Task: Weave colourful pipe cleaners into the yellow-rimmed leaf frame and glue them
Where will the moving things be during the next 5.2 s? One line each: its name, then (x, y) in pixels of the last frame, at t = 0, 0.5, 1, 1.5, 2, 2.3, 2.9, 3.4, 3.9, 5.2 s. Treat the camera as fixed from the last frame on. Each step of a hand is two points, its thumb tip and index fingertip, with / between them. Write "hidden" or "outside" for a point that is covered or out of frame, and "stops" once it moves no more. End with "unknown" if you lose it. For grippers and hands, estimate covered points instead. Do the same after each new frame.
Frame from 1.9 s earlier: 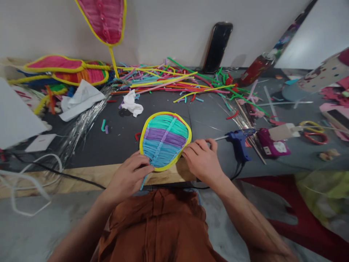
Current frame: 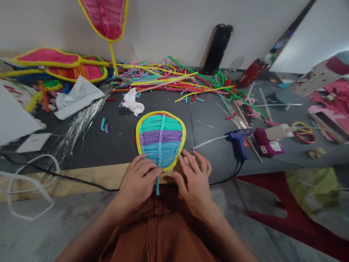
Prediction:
yellow-rimmed leaf with green, purple and blue stripes: (161, 140) (161, 140) (161, 141) (161, 141) (161, 141) (161, 141) (162, 140) (161, 139) (161, 138) (154, 145)
left hand: (152, 173)/(162, 172) (151, 173)/(162, 171) (153, 173)/(163, 172) (154, 174)/(162, 172) (156, 174)/(160, 173) (162, 174)/(162, 171) (162, 170)/(162, 171) (161, 170)/(163, 170) (160, 169)/(163, 170) (141, 176)/(146, 177)
right hand: (177, 171)/(178, 157) (174, 176)/(176, 161) (174, 179)/(176, 163) (172, 183)/(171, 169) (171, 181)/(170, 169) (171, 181)/(170, 168) (181, 174)/(180, 160) (180, 155)/(183, 142) (186, 144)/(186, 134) (238, 140)/(246, 132)

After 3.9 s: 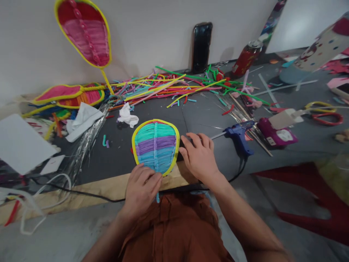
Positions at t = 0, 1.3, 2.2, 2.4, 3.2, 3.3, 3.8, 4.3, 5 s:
yellow-rimmed leaf with green, purple and blue stripes: (156, 146) (151, 154) stops
blue hot glue gun: (238, 136) (240, 131) (200, 161) (199, 160) (199, 164) (199, 164) (199, 163) (201, 163) (221, 134)
left hand: (158, 177)/(161, 177) (141, 185)/(146, 186) (141, 186)/(146, 186) (142, 185)/(146, 186) (142, 186)/(147, 186) (142, 186)/(147, 186) (142, 186)/(147, 187) (142, 186)/(147, 186) (139, 187)/(145, 187)
right hand: (181, 148)/(181, 138) (237, 136)/(247, 125) (197, 167)/(195, 169) (196, 166)/(194, 168) (195, 170)/(194, 157) (195, 171)/(194, 157) (195, 170)/(195, 155) (196, 170)/(195, 155) (218, 142)/(224, 124)

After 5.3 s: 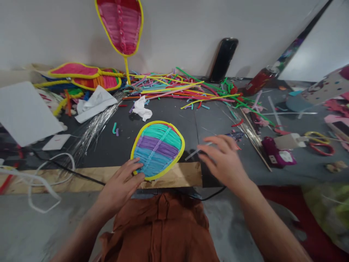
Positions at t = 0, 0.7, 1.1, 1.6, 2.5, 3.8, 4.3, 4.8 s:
yellow-rimmed leaf with green, purple and blue stripes: (158, 149) (156, 150) (156, 149) (156, 149) (154, 150) (152, 152) (149, 145) (153, 140)
crumpled white tissue: (142, 109) (142, 109) (142, 109) (142, 109) (142, 109) (182, 106) (206, 106) (204, 115)
left hand: (135, 178)/(143, 178) (137, 178)/(144, 178) (137, 178)/(143, 178) (136, 178)/(141, 177) (135, 178)/(141, 178) (136, 179)/(142, 179) (138, 172)/(142, 171) (158, 165)/(159, 165)
right hand: (206, 152)/(200, 147) (177, 156)/(176, 157) (180, 158)/(176, 151) (199, 161)/(193, 155) (178, 156)/(174, 155) (180, 102)/(183, 103) (202, 105)/(210, 96) (200, 134)/(205, 147)

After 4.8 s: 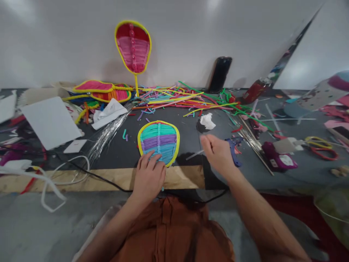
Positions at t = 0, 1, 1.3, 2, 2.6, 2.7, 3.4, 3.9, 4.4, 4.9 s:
blue hot glue gun: (233, 148) (233, 148) (233, 148) (233, 148) (233, 148) (233, 148) (233, 148) (229, 145) (263, 155) (204, 171)
right hand: (201, 138)/(206, 149) (173, 166)/(167, 165) (173, 166)/(167, 165) (185, 162)/(180, 164) (200, 167)/(197, 170) (215, 170)/(213, 176) (203, 148)/(202, 147) (226, 151)/(238, 140) (248, 163)/(247, 158) (201, 177)/(196, 179)

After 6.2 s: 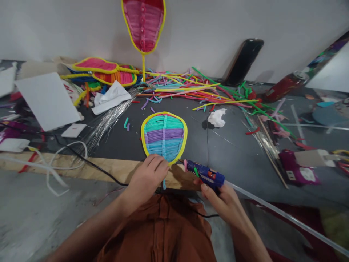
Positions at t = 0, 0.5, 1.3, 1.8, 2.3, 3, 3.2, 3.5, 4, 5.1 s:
blue hot glue gun: (206, 175) (200, 178) (198, 178) (195, 178) (196, 178) (199, 176) (207, 175) (201, 178) (227, 167) (201, 180)
right hand: (202, 183)/(196, 182) (197, 187)/(192, 187) (196, 187)/(191, 188) (194, 187)/(189, 183) (195, 187)/(190, 178) (197, 184)/(192, 172) (203, 182)/(198, 184) (200, 187)/(196, 189) (218, 175)/(215, 176) (199, 188)/(194, 187)

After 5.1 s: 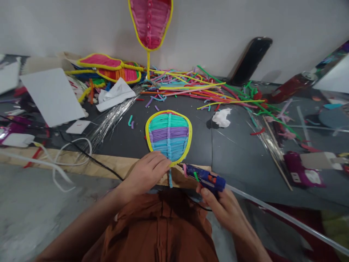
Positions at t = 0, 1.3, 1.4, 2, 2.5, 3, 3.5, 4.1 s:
blue hot glue gun: (207, 179) (200, 178) (201, 178) (206, 177) (246, 155) (231, 151) (231, 157) (231, 157)
right hand: (204, 187)/(198, 186) (197, 186)/(193, 174) (198, 187)/(194, 172) (203, 185)/(197, 172) (237, 163)/(251, 148) (230, 160)/(239, 146) (180, 165)/(176, 159) (178, 163)/(176, 163)

